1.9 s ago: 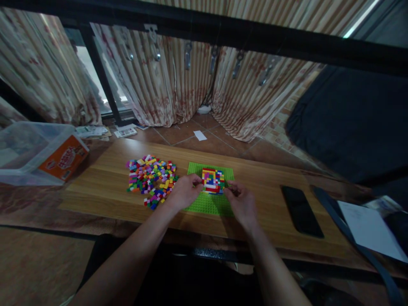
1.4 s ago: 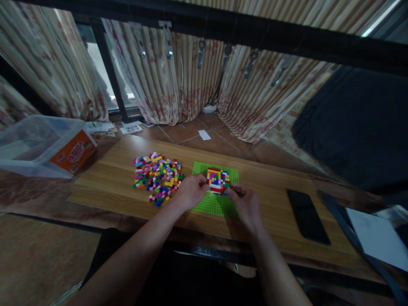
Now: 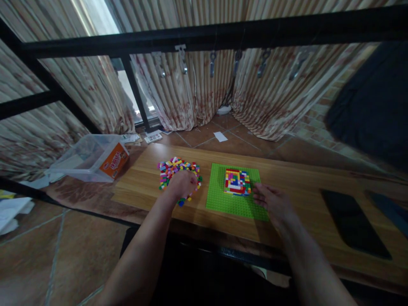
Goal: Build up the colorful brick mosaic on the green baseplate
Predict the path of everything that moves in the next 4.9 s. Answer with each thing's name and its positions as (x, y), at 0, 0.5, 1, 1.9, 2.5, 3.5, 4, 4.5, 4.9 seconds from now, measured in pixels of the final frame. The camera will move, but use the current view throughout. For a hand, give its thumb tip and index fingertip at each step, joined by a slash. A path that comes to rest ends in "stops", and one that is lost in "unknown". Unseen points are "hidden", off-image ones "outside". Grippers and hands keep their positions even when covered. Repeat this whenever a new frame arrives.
left hand: (194, 186)/(197, 189) (198, 185)/(201, 186) (238, 190)/(243, 194) (240, 188)/(243, 188) (242, 189)/(242, 190) (240, 189)/(245, 186) (241, 189)/(245, 180) (240, 190)/(245, 177) (212, 181)/(216, 179)
right hand: (254, 183)/(255, 187) (254, 184)/(254, 187) (253, 183)/(252, 186) (245, 185)/(246, 187) (247, 185)/(246, 188) (248, 184)/(247, 187) (248, 184)/(246, 187) (243, 184)/(243, 184) (242, 185)/(243, 185)

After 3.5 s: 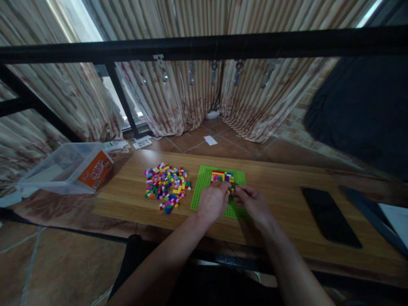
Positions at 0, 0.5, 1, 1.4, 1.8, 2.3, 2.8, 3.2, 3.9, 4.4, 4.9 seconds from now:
small white brick: hidden hidden hidden hidden (189, 187) (192, 184) (226, 184) (229, 186) hidden hidden hidden
left hand: (227, 193)/(231, 189) (228, 192)/(232, 184) (227, 193)/(231, 180) (199, 186)/(203, 184) (185, 189)/(191, 187) (192, 186)/(194, 189) (226, 191)/(229, 196) (227, 192)/(229, 196) (225, 194)/(229, 193) (227, 192)/(228, 193) (226, 190)/(226, 191)

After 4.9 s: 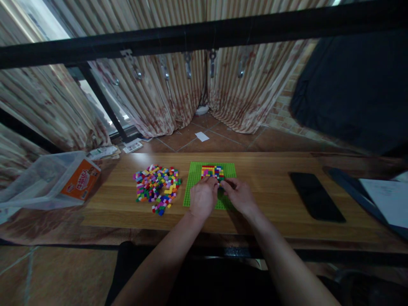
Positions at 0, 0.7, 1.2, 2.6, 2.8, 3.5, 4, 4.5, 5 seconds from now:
green baseplate with brick mosaic: (212, 184) (212, 184) (211, 186) (206, 198) stops
left hand: (217, 185)/(217, 186) (214, 185)/(216, 186) (199, 187)/(204, 177) (167, 190)/(168, 190) (170, 187)/(172, 187) (211, 197)/(213, 200) (210, 196)/(211, 197) (210, 196)/(211, 199) (175, 190)/(179, 193)
right hand: (222, 181)/(221, 182) (220, 181)/(221, 182) (219, 178)/(223, 171) (217, 189)/(221, 182) (218, 188)/(221, 182) (223, 183)/(224, 179) (214, 190)/(218, 182) (214, 191)/(219, 182) (220, 186)/(222, 183)

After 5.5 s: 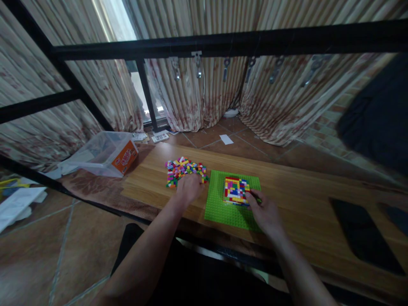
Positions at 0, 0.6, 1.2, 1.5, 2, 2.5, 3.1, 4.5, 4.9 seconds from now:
left hand: (202, 185)/(200, 187) (217, 189)/(218, 192) (230, 197)/(233, 201) (228, 198)/(229, 194) (228, 198)/(229, 193) (227, 198)/(229, 194) (226, 198)/(229, 195) (224, 194)/(225, 197) (223, 195)/(229, 189)
right hand: (247, 192)/(248, 191) (247, 192)/(246, 190) (247, 192)/(247, 189) (239, 191)/(249, 186) (233, 190)/(250, 185) (233, 190)/(250, 185) (229, 190)/(252, 185) (247, 188)/(250, 185) (245, 189)/(249, 185)

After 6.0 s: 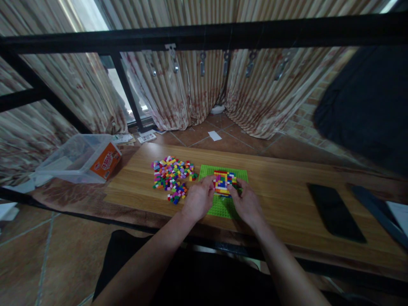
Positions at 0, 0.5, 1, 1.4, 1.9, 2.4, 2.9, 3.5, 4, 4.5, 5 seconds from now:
green baseplate with brick mosaic: (223, 190) (223, 190) (223, 190) (221, 192) (220, 191) (220, 205) (222, 202) stops
small lime green brick: hidden hidden hidden hidden hidden hidden hidden hidden hidden (184, 174) (213, 176)
left hand: (211, 190)/(218, 178) (212, 190)/(216, 177) (212, 190)/(217, 177) (199, 177)/(201, 165) (170, 158)/(170, 151) (141, 153)/(142, 150) (123, 150)/(124, 150) (134, 148)/(135, 148) (132, 149)/(132, 149) (183, 167)/(185, 170) (205, 175)/(206, 173)
right hand: (230, 184)/(236, 179) (226, 185)/(236, 179) (228, 185)/(235, 179) (245, 173)/(246, 172) (206, 172)/(215, 168) (209, 183)/(217, 179) (209, 180)/(218, 177) (182, 177)/(176, 171) (179, 178)/(178, 179) (184, 177)/(185, 182) (211, 179)/(212, 174)

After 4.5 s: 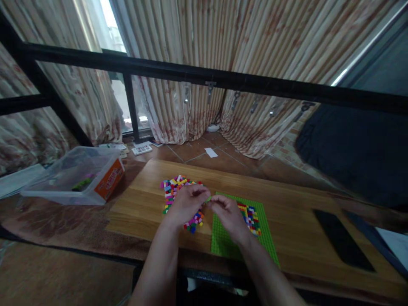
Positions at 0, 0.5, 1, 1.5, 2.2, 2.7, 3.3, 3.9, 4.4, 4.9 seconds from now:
small lime green brick: (209, 200) (236, 201) (238, 203) (235, 203) hidden hidden hidden hidden hidden hidden
left hand: (210, 193)/(210, 195) (229, 201)/(229, 198) (229, 201)/(233, 197) (230, 201)/(230, 195) (234, 202)/(232, 197) (198, 193)/(203, 191) (200, 195)/(202, 196) (240, 204)/(239, 199) (229, 203)/(232, 203) (232, 203)/(235, 204)
right hand: (208, 202)/(208, 207) (235, 206)/(233, 198) (237, 207)/(236, 202) (234, 207)/(232, 202) (234, 208)/(231, 204) (239, 203)/(236, 199) (246, 197)/(242, 195) (241, 208)/(237, 204) (244, 210)/(243, 208) (241, 210)/(239, 208)

